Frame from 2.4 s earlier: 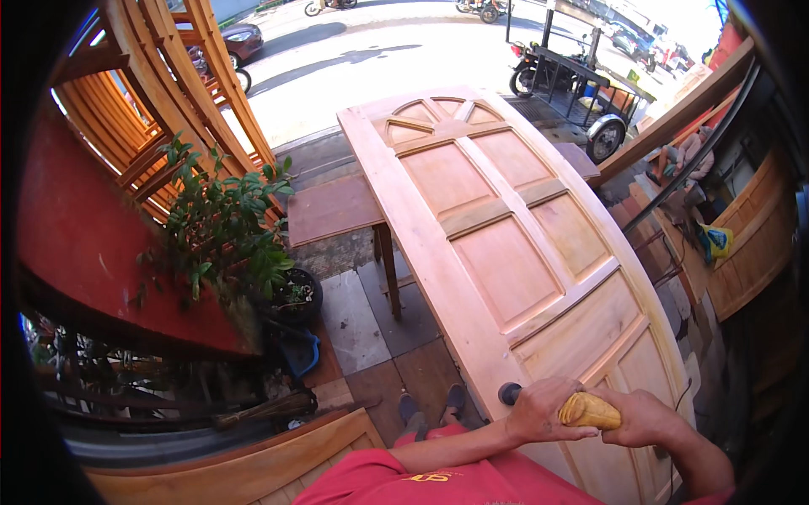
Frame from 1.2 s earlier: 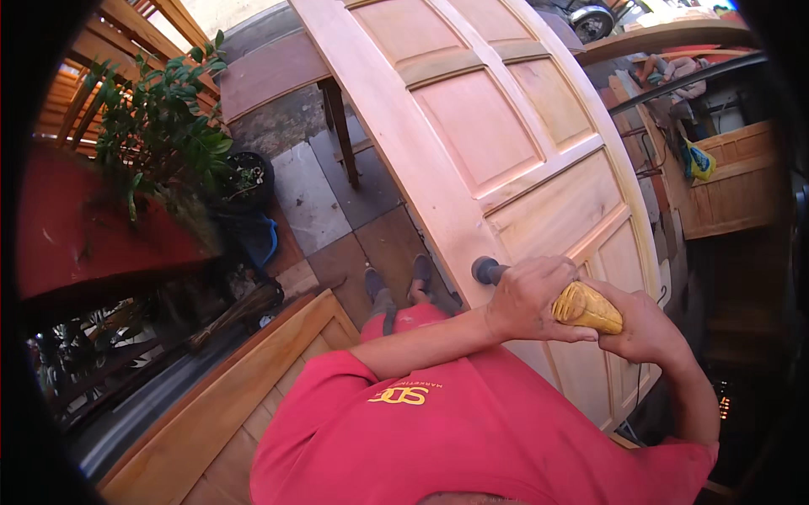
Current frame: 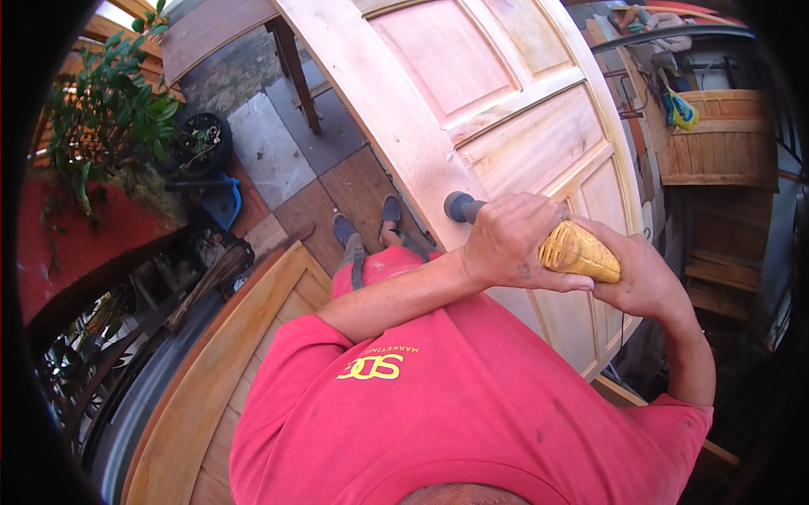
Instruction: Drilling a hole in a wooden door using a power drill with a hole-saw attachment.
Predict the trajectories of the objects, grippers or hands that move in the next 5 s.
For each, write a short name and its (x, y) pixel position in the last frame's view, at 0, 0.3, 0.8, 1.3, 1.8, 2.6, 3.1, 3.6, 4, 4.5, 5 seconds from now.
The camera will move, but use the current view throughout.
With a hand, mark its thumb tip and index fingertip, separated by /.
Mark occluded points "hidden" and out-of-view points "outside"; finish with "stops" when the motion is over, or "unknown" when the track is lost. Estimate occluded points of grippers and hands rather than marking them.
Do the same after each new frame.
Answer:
yellow power drill with hole saw: (568, 247) (568, 248) (567, 248) (565, 248) (554, 245) (548, 243) (547, 242) (550, 244) (549, 241) (555, 244) (567, 246)
left hand: (582, 281)/(566, 218) (586, 284)/(559, 222) (585, 286)/(557, 222) (581, 281)/(561, 220) (570, 275)/(561, 216) (562, 267)/(553, 217) (563, 268)/(555, 217) (567, 271)/(556, 219) (562, 264)/(553, 215) (569, 272)/(560, 217) (583, 277)/(564, 220)
right hand: (590, 288)/(572, 221) (590, 285)/(570, 218) (589, 285)/(569, 219) (589, 283)/(568, 217) (580, 284)/(561, 219) (578, 285)/(553, 218) (576, 284)/(551, 216) (577, 284)/(554, 213) (576, 283)/(554, 214) (584, 284)/(560, 220) (590, 281)/(567, 217)

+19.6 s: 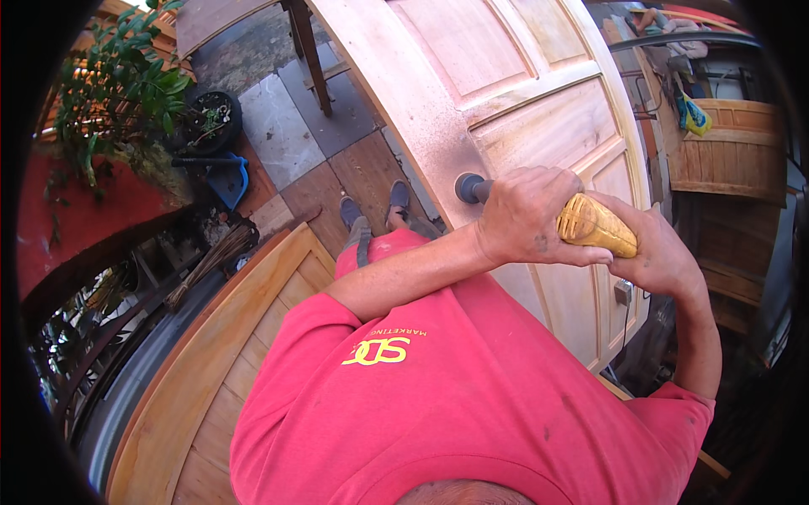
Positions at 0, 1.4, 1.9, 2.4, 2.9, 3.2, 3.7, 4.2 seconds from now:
yellow power drill with hole saw: (585, 221) (584, 221) (577, 223) (570, 221) stops

